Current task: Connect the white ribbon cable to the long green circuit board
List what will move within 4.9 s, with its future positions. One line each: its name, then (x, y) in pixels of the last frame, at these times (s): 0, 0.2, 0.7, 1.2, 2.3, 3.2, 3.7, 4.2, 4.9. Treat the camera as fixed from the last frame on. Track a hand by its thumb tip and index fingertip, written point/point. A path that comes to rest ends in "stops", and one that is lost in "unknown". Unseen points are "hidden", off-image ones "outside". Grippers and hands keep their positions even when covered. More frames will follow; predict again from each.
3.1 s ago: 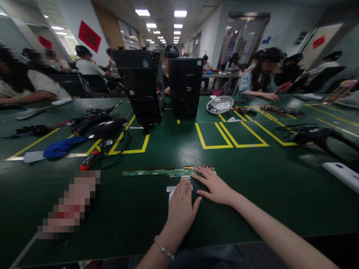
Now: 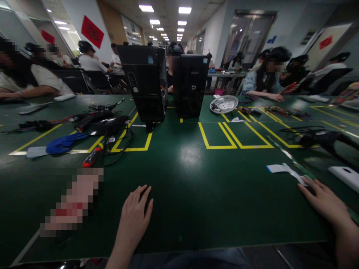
white ribbon cable: (284, 169) (288, 178) (286, 178) (235, 187) (171, 215) stops
long green circuit board: (296, 164) (296, 164) (296, 164) (296, 164) (296, 164) (283, 171) (277, 173) (244, 175) (181, 178)
right hand: (300, 184)/(304, 179) (300, 185)/(305, 184) (296, 187)/(295, 181) (242, 191)/(238, 181) (235, 181)/(234, 168) unknown

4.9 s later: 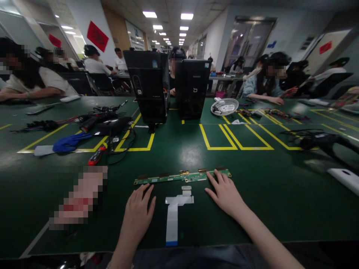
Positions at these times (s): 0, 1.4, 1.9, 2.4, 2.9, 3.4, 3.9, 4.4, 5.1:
white ribbon cable: (173, 213) (176, 199) (176, 198) (177, 197) (177, 197) (177, 197) (182, 207) stops
long green circuit board: (183, 177) (176, 178) stops
left hand: (153, 197)/(153, 186) (194, 206)/(197, 194) (199, 210)/(198, 193) (201, 211)/(199, 192) (200, 208)/(199, 192) (200, 210)/(200, 191) (196, 206)/(199, 191) (194, 201)/(196, 187) (152, 197)/(152, 188)
right hand: (207, 187)/(208, 172) (203, 197)/(200, 182) (208, 189)/(200, 179) (207, 189)/(199, 180) (206, 190)/(199, 180) (207, 193)/(199, 181) (207, 193)/(198, 180) (207, 193)/(198, 180) (201, 201)/(192, 187)

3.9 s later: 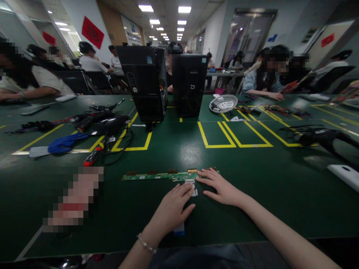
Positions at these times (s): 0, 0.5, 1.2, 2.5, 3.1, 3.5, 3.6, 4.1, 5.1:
white ribbon cable: (179, 206) (180, 207) (179, 207) (272, 167) (278, 159) (279, 159) (279, 159) (279, 162) (186, 193)
long green circuit board: (170, 176) (170, 176) (171, 177) (288, 166) (294, 159) stops
left hand: (194, 206)/(197, 190) (191, 201)/(193, 187) (149, 197)/(149, 188) stops
right hand: (204, 192)/(196, 179) (204, 192)/(196, 179) (198, 200)/(189, 186) (289, 179)/(293, 174) (293, 169)/(298, 169) (295, 168)/(300, 168) (295, 168)/(300, 169) (289, 170)/(295, 167) (200, 203)/(192, 191)

